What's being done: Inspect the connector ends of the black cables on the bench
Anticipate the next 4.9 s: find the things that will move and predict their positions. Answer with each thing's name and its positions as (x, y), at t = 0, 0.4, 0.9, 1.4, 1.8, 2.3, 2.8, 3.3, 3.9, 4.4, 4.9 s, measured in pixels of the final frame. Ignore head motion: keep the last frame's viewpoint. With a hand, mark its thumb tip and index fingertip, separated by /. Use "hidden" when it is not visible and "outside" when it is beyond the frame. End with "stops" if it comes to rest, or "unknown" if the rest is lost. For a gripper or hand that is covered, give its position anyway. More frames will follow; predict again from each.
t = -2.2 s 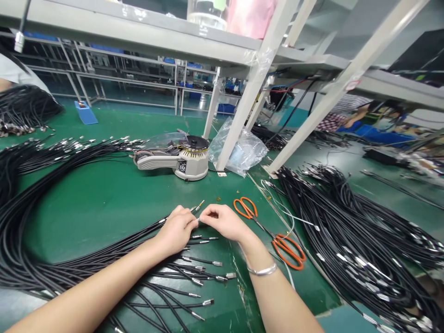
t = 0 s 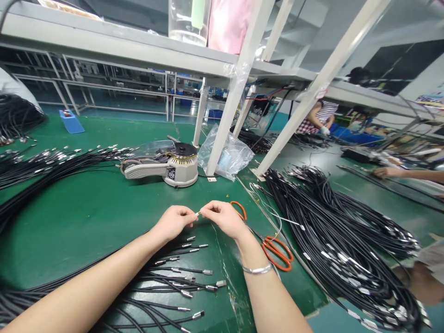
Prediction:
left hand: (198, 215)/(196, 225) (199, 216)/(196, 226) (198, 216)/(198, 227) (144, 216)/(149, 216) (162, 229)/(166, 231) (165, 231)/(168, 238) (167, 231)/(168, 239) (170, 230)/(172, 239) (158, 231)/(165, 234) (165, 232)/(165, 244) (167, 231)/(168, 241)
right hand: (201, 211)/(201, 214) (205, 213)/(205, 215) (202, 215)/(201, 218) (203, 214)/(198, 212) (174, 224)/(173, 227) (173, 226)/(176, 232) (173, 227)/(176, 232) (173, 229)/(175, 234) (174, 227)/(172, 229) (174, 227)/(175, 231) (173, 228)/(175, 233)

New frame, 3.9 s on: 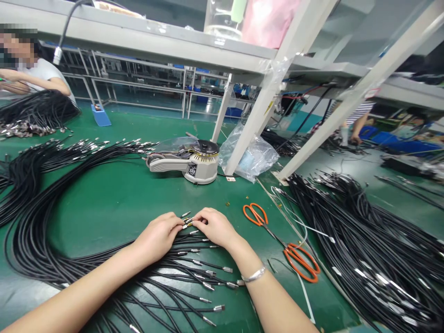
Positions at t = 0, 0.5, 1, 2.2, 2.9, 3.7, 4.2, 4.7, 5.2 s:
single black cable with metal connector: hidden hidden hidden (189, 221) (193, 224) (205, 215) (208, 215) (209, 217) hidden
left hand: (181, 224)/(187, 227) (187, 225)/(187, 237) (189, 225)/(190, 235) (184, 223)/(187, 225) (193, 222)/(192, 234) (204, 213)/(205, 219) (206, 213)/(206, 223) (209, 212)/(210, 221) (174, 222)/(176, 228)
right hand: (195, 222)/(193, 223) (196, 222)/(196, 227) (196, 223)/(196, 228) (195, 217)/(193, 220) (197, 221)/(196, 225) (210, 212)/(208, 212) (211, 212)/(210, 216) (212, 215)/(211, 219) (194, 215)/(192, 216)

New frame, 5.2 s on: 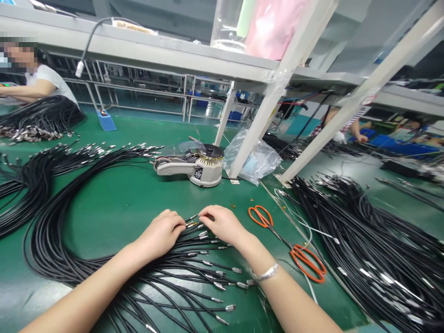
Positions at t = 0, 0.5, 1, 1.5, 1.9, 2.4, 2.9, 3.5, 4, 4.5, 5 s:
left hand: (184, 225)/(185, 231) (191, 227)/(192, 231) (194, 224)/(195, 231) (195, 223)/(195, 231) (195, 223)/(195, 231) (194, 222)/(194, 230) (196, 220)/(197, 229) (183, 213)/(188, 215) (184, 225)/(185, 230) (184, 224)/(187, 229) (188, 227)/(189, 234)
right hand: (202, 218)/(200, 219) (200, 223)/(198, 225) (201, 219)/(202, 222) (200, 219)/(201, 223) (200, 219)/(201, 222) (198, 218)/(200, 223) (201, 219)/(203, 222) (208, 228)/(208, 231) (196, 222)/(194, 227) (195, 222)/(193, 224) (196, 223)/(196, 228)

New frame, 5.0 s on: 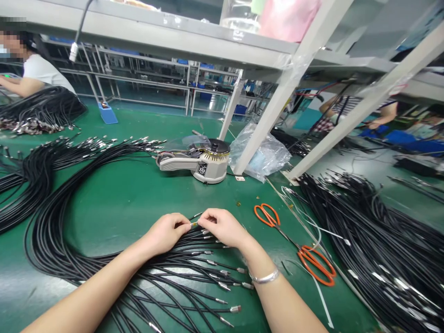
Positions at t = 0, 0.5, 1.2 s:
left hand: (191, 225)/(193, 231) (193, 223)/(194, 231) (198, 215)/(198, 220)
right hand: (200, 221)/(200, 226) (197, 222)/(197, 227) (204, 213)/(203, 215)

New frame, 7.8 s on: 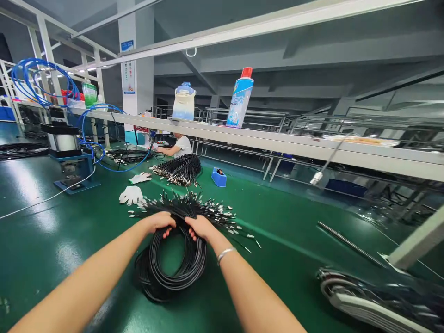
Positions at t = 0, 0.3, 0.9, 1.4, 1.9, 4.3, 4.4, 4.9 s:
bundle of black cables with metal connectors: (175, 277) (176, 280) outside outside hidden outside outside outside
left hand: (181, 215)/(182, 217) (179, 221)/(180, 223) (187, 214)/(183, 216) (199, 228)/(194, 233) outside/(286, 331) (213, 268)/(209, 265) (214, 274)/(210, 271) (211, 279)/(211, 275)
right hand: (181, 213)/(180, 215) (185, 221)/(184, 226) (266, 286)/(264, 290) outside outside outside outside (225, 287)/(224, 264)

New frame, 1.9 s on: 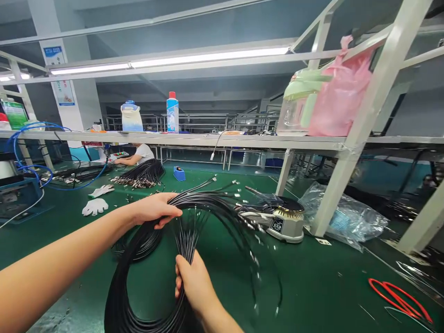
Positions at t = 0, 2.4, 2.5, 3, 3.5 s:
bundle of black cables with metal connectors: (125, 319) (164, 301) (168, 304) (165, 299) (135, 249)
left hand: (185, 213)/(180, 209) (173, 228)/(172, 229) (174, 230)/(173, 231) (170, 230)/(169, 228) (146, 202)/(140, 203)
right hand: (176, 254)/(179, 254) (202, 232)/(201, 247) (189, 231)/(190, 239) (177, 228)/(177, 219) (147, 205)/(147, 203)

